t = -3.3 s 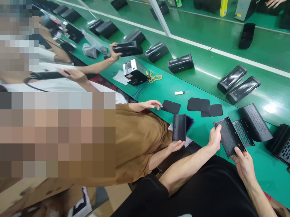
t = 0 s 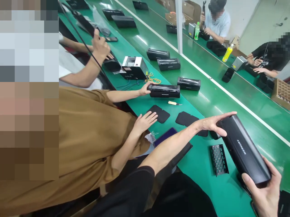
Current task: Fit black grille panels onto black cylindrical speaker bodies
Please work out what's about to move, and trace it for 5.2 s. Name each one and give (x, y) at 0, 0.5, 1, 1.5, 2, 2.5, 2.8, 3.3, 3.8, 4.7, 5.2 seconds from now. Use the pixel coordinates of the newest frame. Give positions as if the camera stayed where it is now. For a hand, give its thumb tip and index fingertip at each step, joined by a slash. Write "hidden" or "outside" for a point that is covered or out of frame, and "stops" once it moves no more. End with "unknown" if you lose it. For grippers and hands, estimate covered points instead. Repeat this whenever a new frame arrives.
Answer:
black cylindrical speaker body: (245, 149) (243, 143) (246, 142) (251, 144) (251, 144) (245, 150) (240, 150) (250, 158) (247, 154) hidden hidden
left hand: (225, 136)/(236, 113) (224, 129)/(233, 111) (228, 130)/(237, 109) (234, 136)/(246, 108) (231, 131)/(233, 111) (230, 153)/(231, 123) (229, 162)/(234, 126) (227, 158)/(230, 127) (224, 147)/(226, 126) (233, 127)/(231, 122) (179, 147)/(178, 145)
right hand: (244, 172)/(265, 158) (246, 167)/(266, 151) (246, 167)/(265, 150) (248, 169)/(266, 154) (261, 170)/(279, 153) (241, 161)/(256, 141) (241, 164)/(250, 142) (245, 173)/(267, 151) (251, 172)/(257, 159) unknown

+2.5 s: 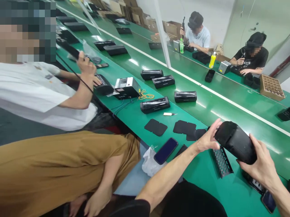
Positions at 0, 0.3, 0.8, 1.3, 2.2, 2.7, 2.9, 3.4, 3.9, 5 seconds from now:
black cylindrical speaker body: (236, 142) (230, 143) (239, 148) (238, 145) hidden hidden hidden (242, 129) (242, 129) hidden
black perforated grille panel: (181, 151) (181, 151) (181, 151) (181, 151) (182, 160) (182, 162) (183, 162) (207, 160) (213, 160) (198, 146)
left hand: (223, 148)/(223, 121) (225, 156)/(225, 122) (221, 153)/(221, 124) (219, 144)/(219, 125) (226, 124)/(225, 120) (180, 154)/(179, 153) (182, 153)/(182, 154) (201, 146)/(199, 152) (206, 141)/(211, 149) (187, 135)/(202, 138)
right hand: (238, 154)/(247, 132) (238, 157)/(241, 134) (242, 165)/(258, 139) (248, 163)/(253, 150) unknown

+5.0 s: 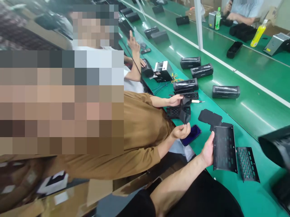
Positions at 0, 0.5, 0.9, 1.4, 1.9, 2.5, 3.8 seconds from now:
black perforated grille panel: (225, 148) (235, 154) (238, 158) (237, 159) (230, 162) (232, 166) (231, 170)
black cylindrical speaker body: hidden hidden hidden (280, 181) (272, 178) (271, 185) outside
left hand: (213, 131)/(231, 140) (222, 132)/(248, 149) (225, 134)/(250, 151) (226, 137)/(241, 151) (230, 147)/(233, 150) (232, 155)/(234, 153) (229, 155)/(231, 158)

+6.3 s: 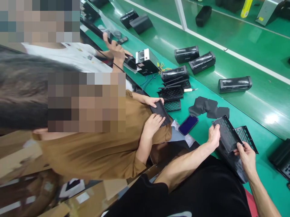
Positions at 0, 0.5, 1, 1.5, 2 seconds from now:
black perforated grille panel: (227, 134) (228, 134) (226, 132) (213, 125) (236, 136)
black cylindrical speaker body: (233, 163) (233, 163) (233, 163) (235, 157) (256, 143)
left hand: (219, 123)/(219, 126) (218, 123)/(219, 125) (218, 123)/(225, 125) (201, 115)/(214, 118) (231, 120)/(253, 131)
right hand: (237, 142)/(237, 143) (237, 142)/(238, 142) (237, 144)/(238, 142) (235, 165)/(241, 146) (250, 140)/(274, 120)

